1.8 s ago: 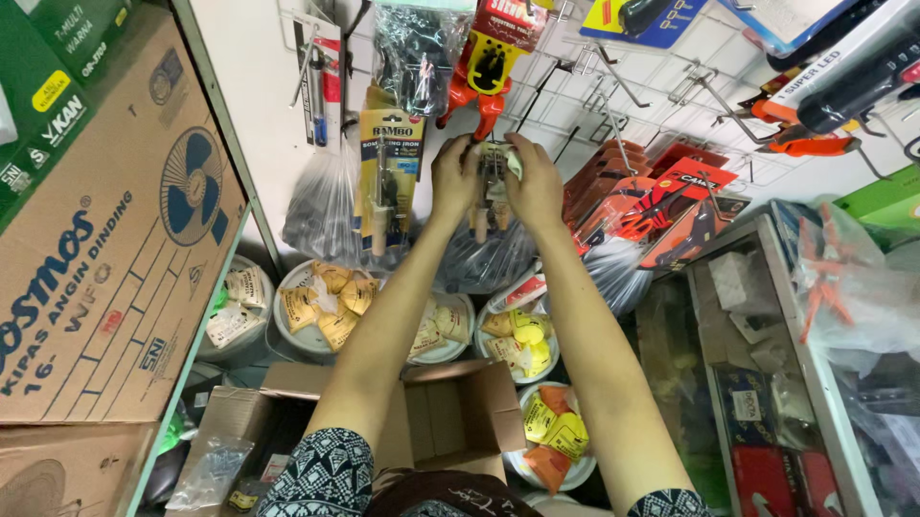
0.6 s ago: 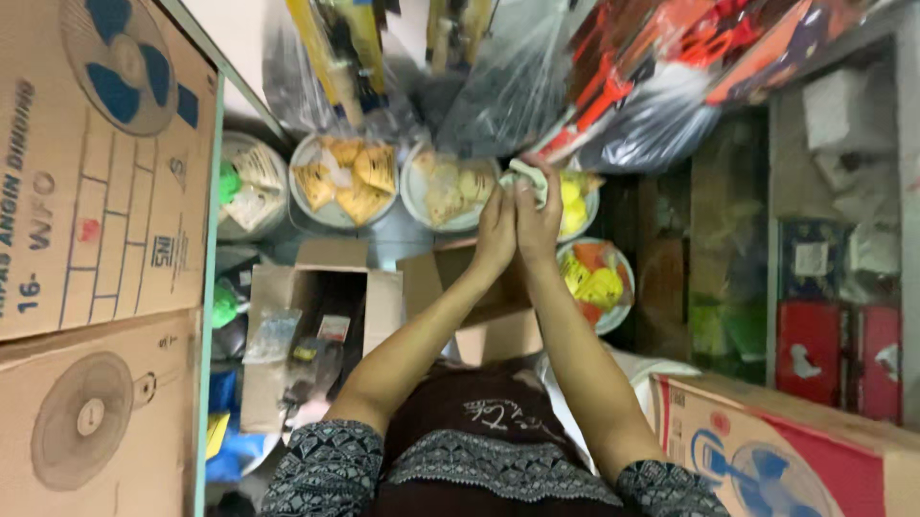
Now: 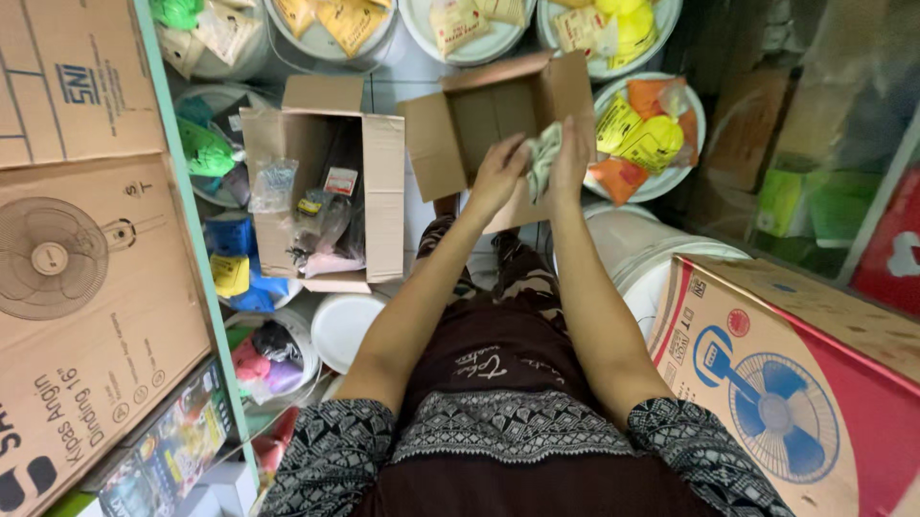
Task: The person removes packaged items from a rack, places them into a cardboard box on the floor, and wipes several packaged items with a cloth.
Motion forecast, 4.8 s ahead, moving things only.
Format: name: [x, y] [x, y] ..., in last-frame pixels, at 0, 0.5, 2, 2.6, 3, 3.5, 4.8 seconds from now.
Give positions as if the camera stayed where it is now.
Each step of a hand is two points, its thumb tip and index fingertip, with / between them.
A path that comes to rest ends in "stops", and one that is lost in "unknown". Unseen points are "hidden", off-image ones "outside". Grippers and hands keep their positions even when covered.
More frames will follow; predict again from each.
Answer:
pale green cloth: [542, 158] [507, 192] [539, 264] [511, 380] [444, 413] [402, 430] [415, 389]
empty cardboard box: [496, 132] [496, 132] [495, 178] [451, 332] [376, 363] [336, 370] [385, 384]
left hand: [525, 149]/[524, 136] [489, 168]/[474, 147] [429, 213]/[394, 181] [355, 345]/[348, 329] [306, 392]/[293, 383] [282, 422]/[262, 413] [317, 387]/[272, 384]
right hand: [573, 119]/[561, 117] [514, 156]/[509, 164] [552, 235]/[552, 226] [516, 355]/[519, 337] [443, 378]/[453, 351] [395, 396]/[389, 362] [388, 368]/[350, 351]

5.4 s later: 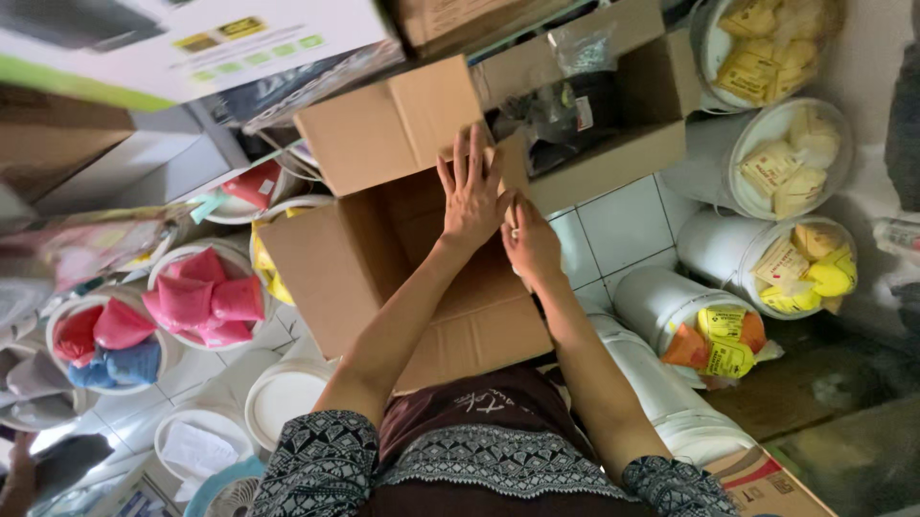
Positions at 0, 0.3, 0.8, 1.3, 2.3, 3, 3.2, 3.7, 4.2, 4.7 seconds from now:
pale green cloth: [515, 270] [519, 259] [613, 182] [621, 168] [656, 241] [742, 231] [772, 227] [746, 207] [738, 216] [859, 261]
empty cardboard box: [424, 244] [397, 243] [405, 195] stops
cardboard box of packaged goods: [582, 108] [582, 108] [610, 85] [589, 96] [671, 195] [620, 184] stops
clear bag of small metal parts: [582, 47] [582, 47] [582, 47] [582, 47] [582, 47] [582, 47] [732, 171] [701, 198] [686, 204] [728, 206]
left hand: [510, 197]/[495, 153] [523, 189]/[519, 154] [588, 141]/[583, 124] [575, 162]/[579, 142] [608, 178]/[636, 164] [583, 187]/[592, 164] [593, 192]/[598, 168] [737, 179]/[727, 170] [752, 178]/[748, 182] [868, 183]/[863, 187]
right hand: [504, 224]/[517, 191] [510, 225]/[513, 192] [629, 134]/[661, 147] [645, 135]/[642, 139] [688, 235]/[682, 224] [736, 194]/[788, 189] [747, 187]/[796, 171] [743, 196]/[773, 194] [730, 207]/[765, 203] [890, 294]/[879, 275]

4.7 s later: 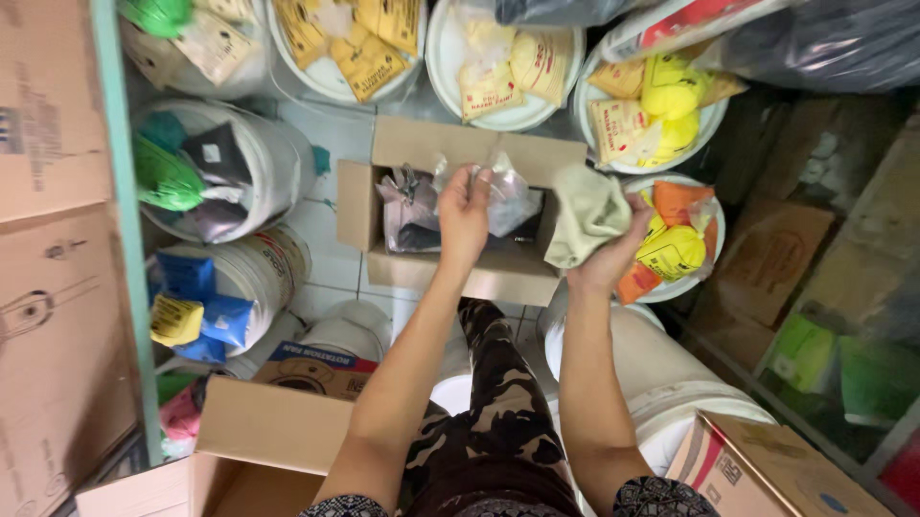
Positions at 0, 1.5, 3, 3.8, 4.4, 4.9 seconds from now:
pale green cloth: [586, 213] outside outside outside outside outside
clear bag of small metal parts: [507, 198] [616, 214] [531, 178] [540, 190] [526, 213] [540, 243]
left hand: [488, 174]/[494, 175] outside unknown
right hand: [645, 215]/[619, 201] outside/[852, 506] outside outside outside outside

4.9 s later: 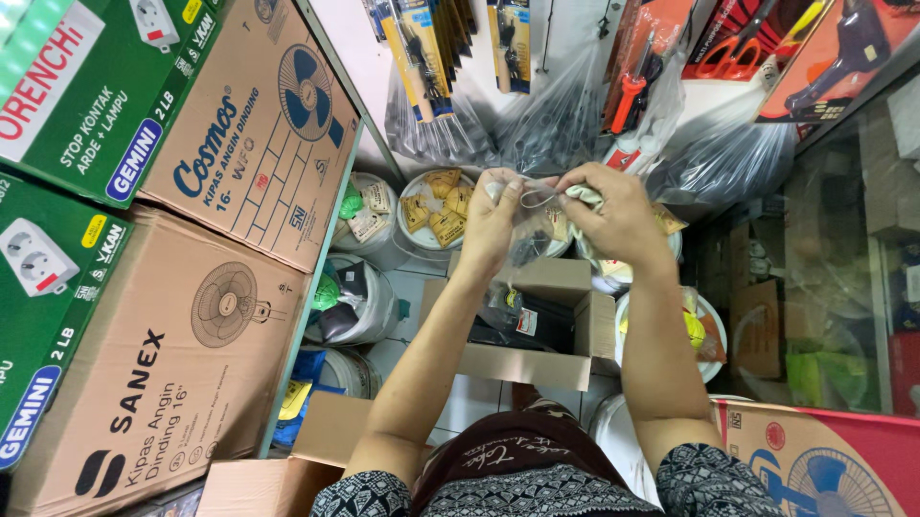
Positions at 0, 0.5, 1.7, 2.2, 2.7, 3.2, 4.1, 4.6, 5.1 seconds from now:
pale green cloth: [582, 195] [579, 173] [562, 149] [545, 163] [553, 144] [655, 120] [572, 119] [546, 111] [564, 71]
clear bag of small metal parts: [529, 223] [544, 221] [540, 212] [538, 212] [528, 209] [518, 181] [542, 79] [475, 41] outside
left hand: [517, 179]/[523, 178] [534, 196]/[535, 191] [528, 206]/[529, 153] [523, 212]/[520, 173] [514, 209]/[519, 194] [504, 146]/[504, 139] [519, 82]/[514, 72] outside outside
right hand: [565, 201]/[563, 186] [567, 189]/[564, 172] [549, 166]/[544, 157] [535, 179]/[527, 174] [532, 153]/[528, 147] [668, 132]/[689, 85] [601, 115]/[599, 80] [561, 108]/[561, 102] [570, 66]/[589, 31]

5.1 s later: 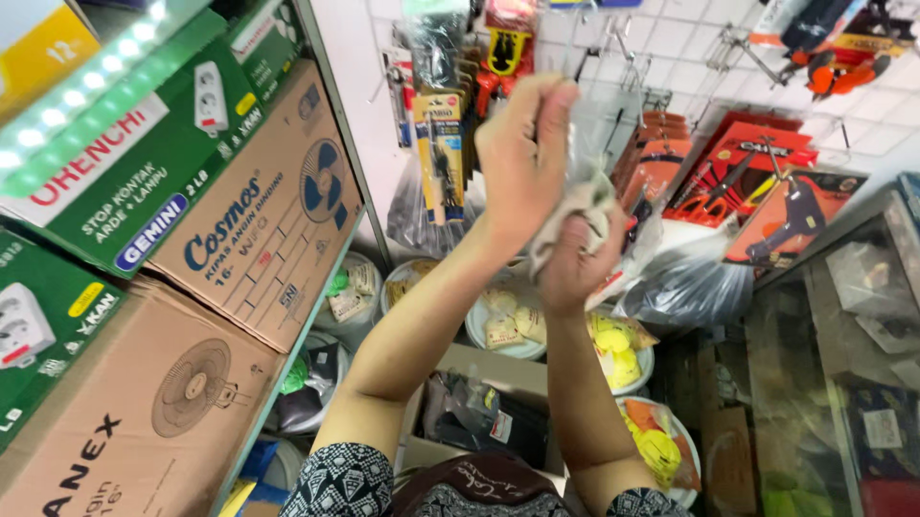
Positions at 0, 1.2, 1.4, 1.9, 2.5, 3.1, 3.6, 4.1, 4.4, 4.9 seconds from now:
pale green cloth: [578, 218] [543, 134] [447, 19] outside outside outside outside outside outside [413, 114]
clear bag of small metal parts: [592, 151] [469, 59] outside outside outside outside outside outside outside hidden
left hand: [565, 87]/[565, 80] outside outside outside outside outside outside outside outside [413, 159]/[385, 100]
right hand: [584, 216]/[597, 191] [559, 84]/[567, 49] outside outside outside outside outside outside outside [457, 99]/[427, 88]

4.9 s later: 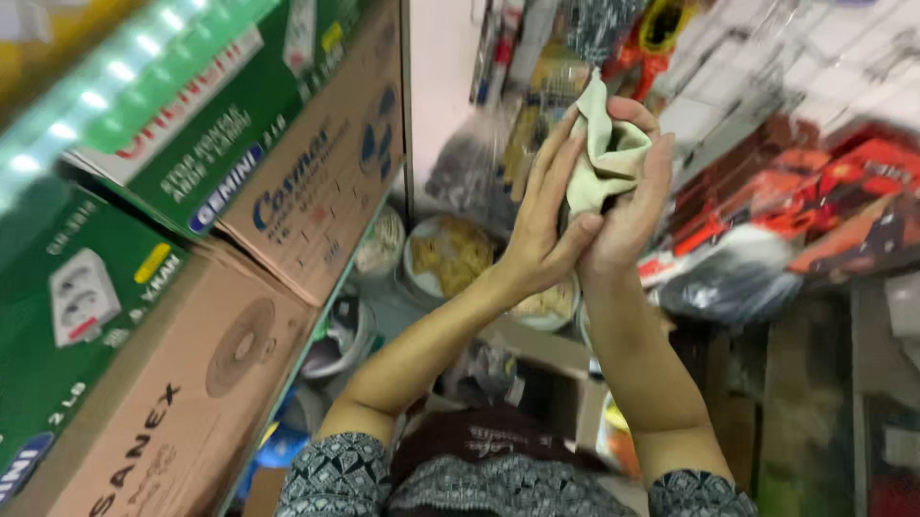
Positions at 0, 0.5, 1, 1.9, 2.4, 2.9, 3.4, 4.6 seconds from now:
pale green cloth: [604, 151] [572, 368] [510, 411] [490, 367] [505, 365] [536, 363] [597, 342] [820, 349]
clear bag with yellow label: [489, 373] [489, 373] [489, 373] [484, 353] [499, 347] [534, 336] [610, 312] [824, 356]
left hand: [597, 214]/[579, 128] [564, 370]/[571, 369] [501, 377]/[496, 376] [481, 361]/[476, 359] [498, 355]/[496, 355] [530, 344]/[528, 342] [603, 330]/[601, 324] [824, 316]/[822, 312]
right hand: [668, 147]/[620, 113] [573, 361]/[571, 355] [525, 390]/[522, 382] [487, 370]/[488, 352] [500, 363]/[504, 359] [529, 356]/[532, 354] [586, 327]/[591, 331] [821, 347]/[846, 333]

